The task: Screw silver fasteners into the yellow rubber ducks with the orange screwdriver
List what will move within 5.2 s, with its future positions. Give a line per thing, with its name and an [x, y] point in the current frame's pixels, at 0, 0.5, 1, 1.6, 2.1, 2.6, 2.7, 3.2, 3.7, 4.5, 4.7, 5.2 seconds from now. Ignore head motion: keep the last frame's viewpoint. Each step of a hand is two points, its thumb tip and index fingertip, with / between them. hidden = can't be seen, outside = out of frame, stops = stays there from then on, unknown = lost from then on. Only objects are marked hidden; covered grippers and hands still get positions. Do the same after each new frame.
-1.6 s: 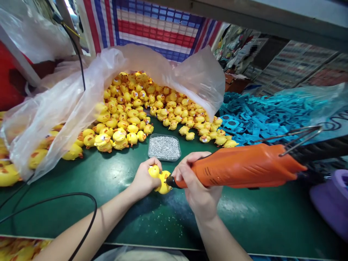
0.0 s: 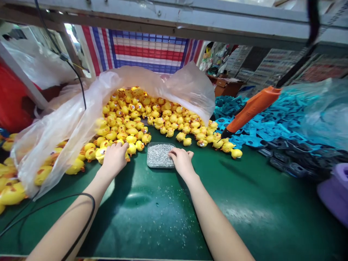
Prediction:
orange electric screwdriver: [251, 110] [251, 110] [251, 110] [251, 110] [251, 110] [251, 110] [251, 110] [213, 140] [205, 157] [234, 165] [219, 168] [210, 165]
yellow rubber duck: [123, 152] [154, 177] [154, 176] [151, 174] [141, 164] [150, 170] [156, 175] [165, 188] [162, 190] [159, 182] [157, 182] [159, 192]
left hand: [122, 155]/[127, 149] [151, 182]/[153, 168] [154, 180]/[154, 168] [153, 177]/[152, 166] [147, 167]/[142, 158] [152, 175]/[149, 164] [157, 181]/[154, 169] [166, 194]/[163, 180] [169, 193]/[163, 178] [161, 187]/[159, 174] [161, 186]/[157, 175] [160, 192]/[161, 178]
right hand: [170, 153]/[168, 157] [167, 151]/[165, 153] [152, 161]/[153, 161] [149, 166]/[150, 164] [152, 166]/[149, 166] [219, 139]/[248, 130] [238, 125]/[263, 112] [204, 150]/[194, 138] [180, 169]/[178, 155] [205, 177]/[197, 156] [188, 178]/[184, 163] [197, 183]/[184, 160]

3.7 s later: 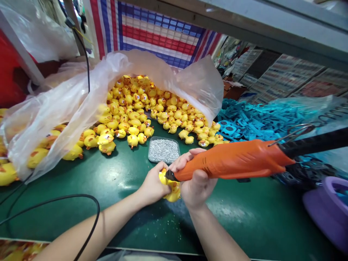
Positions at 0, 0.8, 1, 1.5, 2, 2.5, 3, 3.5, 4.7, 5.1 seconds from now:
orange electric screwdriver: [231, 161] [269, 174] [247, 174] [235, 169] [291, 132] [291, 132] [291, 132] [291, 132] [267, 148] [273, 153]
yellow rubber duck: [171, 188] [166, 179] [164, 179] [165, 188] hidden hidden hidden hidden hidden hidden
yellow rubber duck: [107, 144] [107, 144] [107, 144] [107, 144] [107, 144] [117, 153] [157, 168] [154, 167] [162, 178] [165, 182]
left hand: [173, 189]/[167, 175] [164, 183]/[162, 170] [164, 182]/[161, 170] [163, 188]/[164, 174] [84, 217]/[96, 206] [112, 155]/[123, 148] [153, 173]/[152, 160] [155, 173]/[150, 161] [160, 179]/[157, 167] [163, 185]/[161, 172]
right hand: [200, 169]/[192, 153] [235, 184]/[216, 157] [209, 181]/[199, 163] [222, 188]/[201, 161] [216, 152]/[230, 148] [168, 149]/[166, 153] [161, 150]/[164, 146] [153, 162]/[153, 156] [252, 151]/[238, 136] [252, 195]/[225, 155]

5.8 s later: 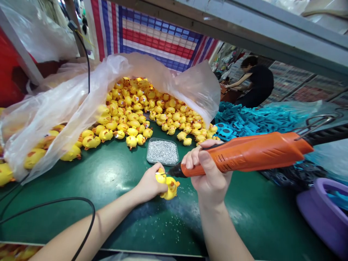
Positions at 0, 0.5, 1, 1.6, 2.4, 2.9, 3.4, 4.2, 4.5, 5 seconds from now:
orange electric screwdriver: [245, 154] [258, 163] [230, 163] [258, 163] [250, 188] [302, 178] [278, 128] stops
yellow rubber duck: [167, 185] [166, 184] [166, 188] [165, 191] [161, 184] [161, 198] hidden hidden hidden hidden
yellow rubber duck: hidden hidden hidden hidden hidden hidden hidden hidden [113, 136] [103, 151]
translucent plastic bag: [64, 112] [64, 112] [64, 112] [64, 112] [64, 112] [64, 112] [64, 112] [78, 111] [81, 110] [79, 115]
left hand: [166, 189]/[161, 174] [165, 188]/[161, 173] [164, 190]/[162, 176] [163, 193]/[163, 180] [159, 186]/[159, 174] [156, 200]/[160, 186] [126, 154]/[126, 151] unknown
right hand: [202, 151]/[206, 147] [207, 154]/[211, 149] [183, 157]/[192, 158] [201, 157]/[210, 151] [190, 173]/[198, 175] [225, 172]/[224, 161] [194, 144]/[196, 139] [164, 156]/[163, 157] [164, 152]/[162, 155] [166, 153]/[163, 154]

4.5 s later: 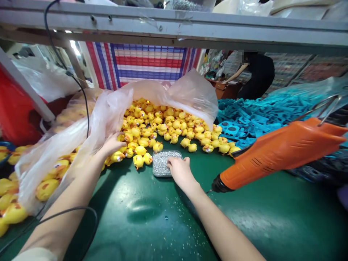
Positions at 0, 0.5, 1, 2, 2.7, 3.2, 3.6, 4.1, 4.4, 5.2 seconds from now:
orange electric screwdriver: [280, 151] [280, 151] [280, 151] [280, 151] [280, 151] [280, 151] [238, 153] [209, 160] [211, 163] [240, 176]
yellow rubber duck: hidden [124, 164] [124, 167] [162, 183] [155, 175] [166, 185] [173, 195] [174, 198] [175, 204] [166, 194]
yellow rubber duck: [115, 157] [103, 177] stops
left hand: [125, 143]/[124, 134] [130, 165]/[131, 149] [124, 180]/[132, 176] [163, 192]/[158, 174] [159, 182]/[150, 168] [165, 191]/[160, 177] [170, 203]/[168, 187] [174, 203]/[169, 187] [176, 208]/[173, 191] [166, 199]/[163, 185]
right hand: [169, 164]/[167, 168] [171, 164]/[168, 166] [173, 162]/[171, 163] [158, 174]/[156, 176] [160, 176]/[157, 176] unknown

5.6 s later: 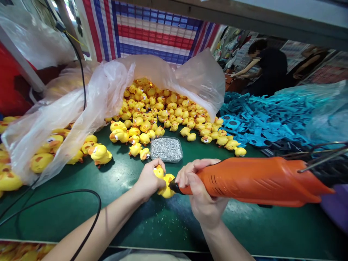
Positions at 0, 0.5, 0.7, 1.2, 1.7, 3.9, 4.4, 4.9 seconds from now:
orange electric screwdriver: [253, 181] [298, 163] [287, 140] [284, 128] stops
yellow rubber duck: [165, 182] [166, 192] hidden hidden hidden hidden hidden hidden
yellow rubber duck: [139, 152] [139, 152] [139, 152] [141, 151] [135, 146] [156, 161] [155, 162] [151, 157]
left hand: [164, 187]/[162, 173] [163, 199]/[168, 182] unknown
right hand: [185, 172]/[196, 166] [215, 164]/[222, 150] [234, 141]/[259, 136] [166, 150]/[165, 152] [173, 141]/[172, 144] unknown

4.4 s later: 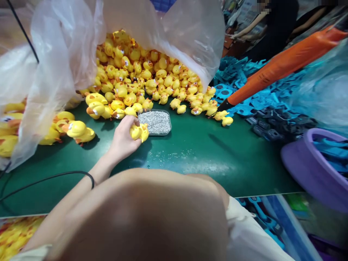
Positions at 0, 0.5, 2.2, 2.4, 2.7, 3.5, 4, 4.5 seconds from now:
orange electric screwdriver: [283, 66] [283, 66] [283, 66] [283, 66] [260, 78] [258, 78] [263, 76] [220, 93]
yellow rubber duck: [139, 133] [133, 128] [139, 127] [143, 129] [154, 139] [155, 141] stops
left hand: [138, 138]/[138, 129] [135, 132]/[131, 122] [140, 139]/[139, 127] [144, 142]/[144, 131] [150, 150]/[151, 141] [155, 153]/[154, 142] [152, 153]/[153, 142] [150, 153]/[155, 144]

